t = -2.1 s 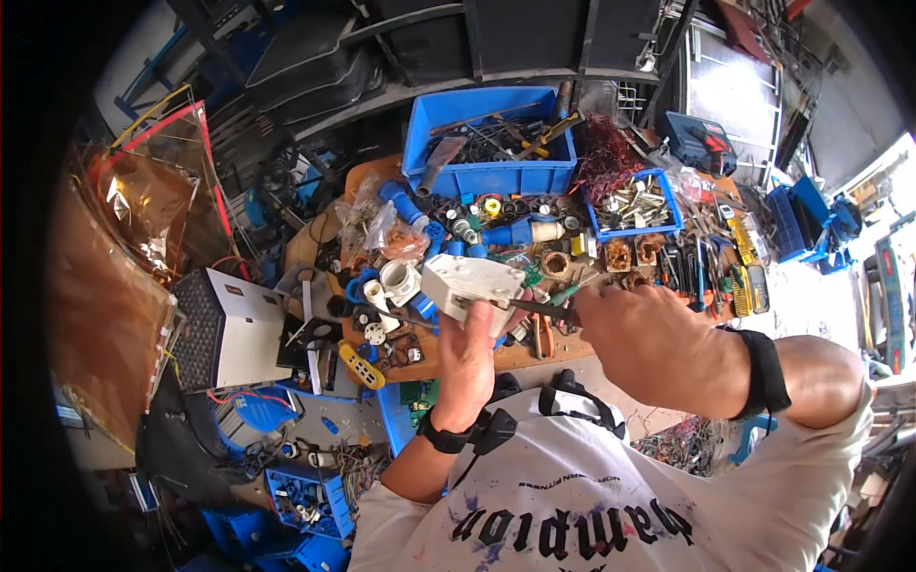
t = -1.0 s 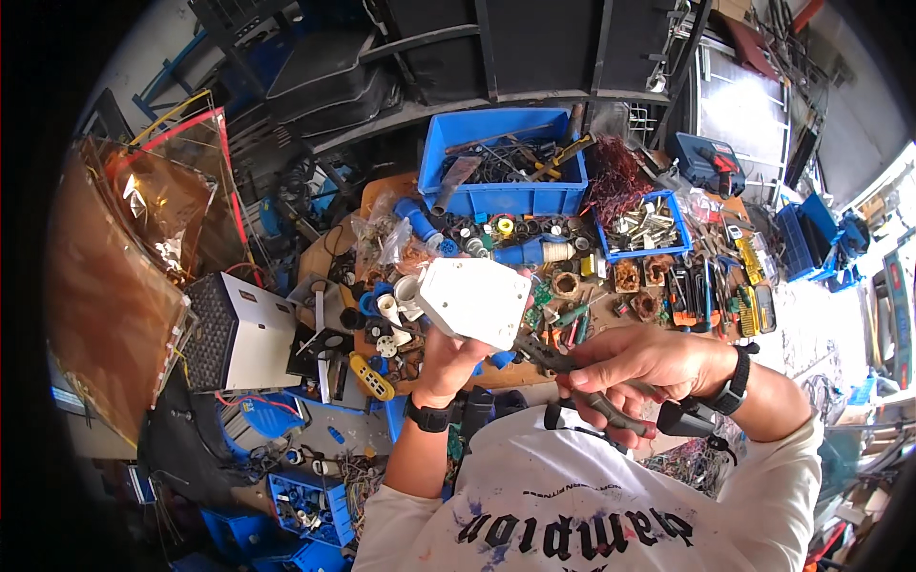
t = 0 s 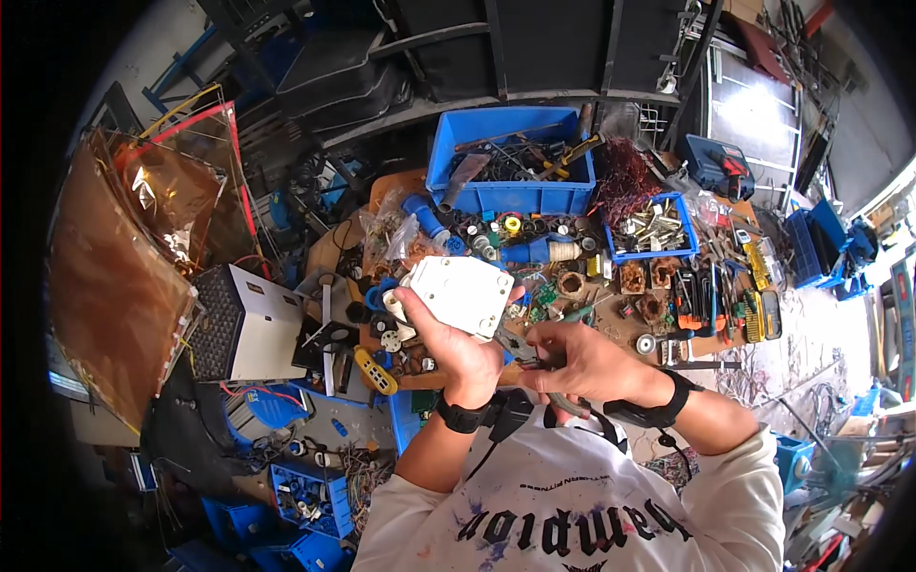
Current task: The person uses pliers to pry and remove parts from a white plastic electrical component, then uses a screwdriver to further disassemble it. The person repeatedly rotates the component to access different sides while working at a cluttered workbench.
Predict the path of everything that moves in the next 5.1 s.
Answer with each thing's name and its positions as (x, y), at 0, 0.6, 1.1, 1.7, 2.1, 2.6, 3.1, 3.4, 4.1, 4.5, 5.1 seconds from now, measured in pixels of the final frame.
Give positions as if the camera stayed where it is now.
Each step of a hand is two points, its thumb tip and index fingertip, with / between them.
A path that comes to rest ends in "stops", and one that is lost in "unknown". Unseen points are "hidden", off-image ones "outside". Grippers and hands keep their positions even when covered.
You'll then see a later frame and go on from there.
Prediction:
white plastic electrical component: (457, 295) (454, 271) (457, 274) (465, 255) (465, 248) (479, 249) (480, 245) (479, 246) (476, 256) stops
pliers with grey and red handles: (547, 372) (529, 328) (525, 327) (527, 311) (527, 303) (537, 292) (531, 290) (534, 289) (516, 304) (515, 316) (531, 308)
left hand: (392, 292)/(449, 256) (390, 279)/(442, 239) (403, 276)/(445, 247) (412, 253)/(463, 232) (412, 245)/(463, 225) (425, 251)/(475, 230) (427, 240)/(481, 226) (426, 240)/(482, 224) (440, 245)/(490, 241) (459, 254)/(496, 253) (434, 245)/(490, 234)
right hand: (521, 382)/(536, 376) (548, 357)/(550, 321) (532, 357)/(524, 333) (536, 342)/(520, 330) (534, 333)/(523, 315) (553, 320)/(564, 300) (540, 324)/(533, 303) (550, 323)/(531, 318) (519, 337)/(538, 295) (521, 348)/(542, 287) (533, 336)/(544, 293)

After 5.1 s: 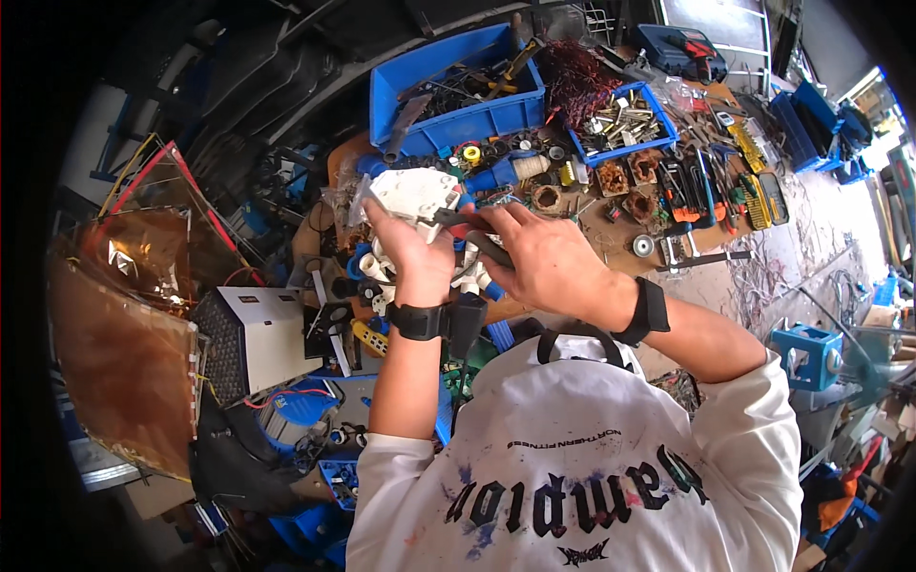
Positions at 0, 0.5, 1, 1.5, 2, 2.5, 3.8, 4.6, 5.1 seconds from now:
white plastic electrical component: (415, 196) (423, 184) (430, 160) (423, 145) (426, 129) (449, 120) (514, 117) (514, 179) (512, 204)
pliers with grey and red handles: (475, 232) (487, 234) (492, 218) (486, 200) (494, 186) (519, 175) (598, 173) (604, 211) (599, 234)
left hand: (364, 197)/(420, 167) (361, 183)/(399, 159) (362, 166)/(420, 140) (358, 147)/(429, 122) (357, 133)/(430, 108) (381, 112)/(450, 100) (453, 112)/(513, 90) (478, 166)/(521, 146) (486, 196)/(510, 176)
right hand: (486, 262)/(487, 211) (489, 254)/(504, 236) (486, 244)/(490, 256) (489, 219)/(489, 232) (507, 197)/(501, 229) (526, 192)/(529, 212) (612, 205)/(604, 187) (627, 243)/(634, 210) (623, 273)/(613, 212)

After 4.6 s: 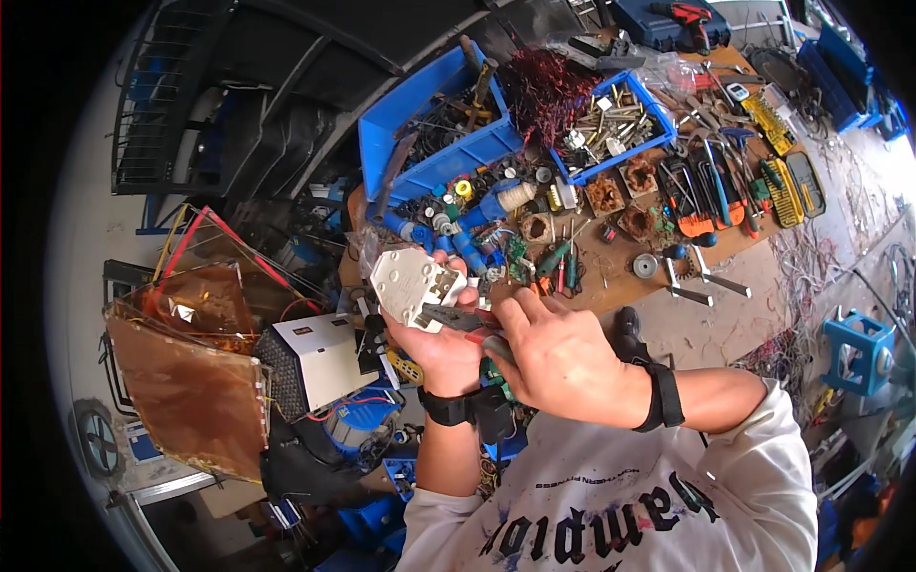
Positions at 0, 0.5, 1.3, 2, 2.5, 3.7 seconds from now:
white plastic electrical component: (415, 287) (433, 297) (464, 301) (481, 314) (487, 304) (472, 302)
pliers with grey and red handles: (474, 326) (490, 335) (505, 325) (510, 333) (506, 308) (543, 292)
left hand: (380, 285)/(417, 252) (406, 297)/(432, 267) (437, 299)/(467, 280) (456, 309)/(487, 294) (469, 297)/(491, 287) (458, 295)/(479, 285)
right hand: (505, 351)/(513, 317) (519, 368)/(504, 312) (517, 346)/(506, 303) (520, 356)/(512, 309) (513, 323)/(510, 292) (544, 313)/(550, 284)

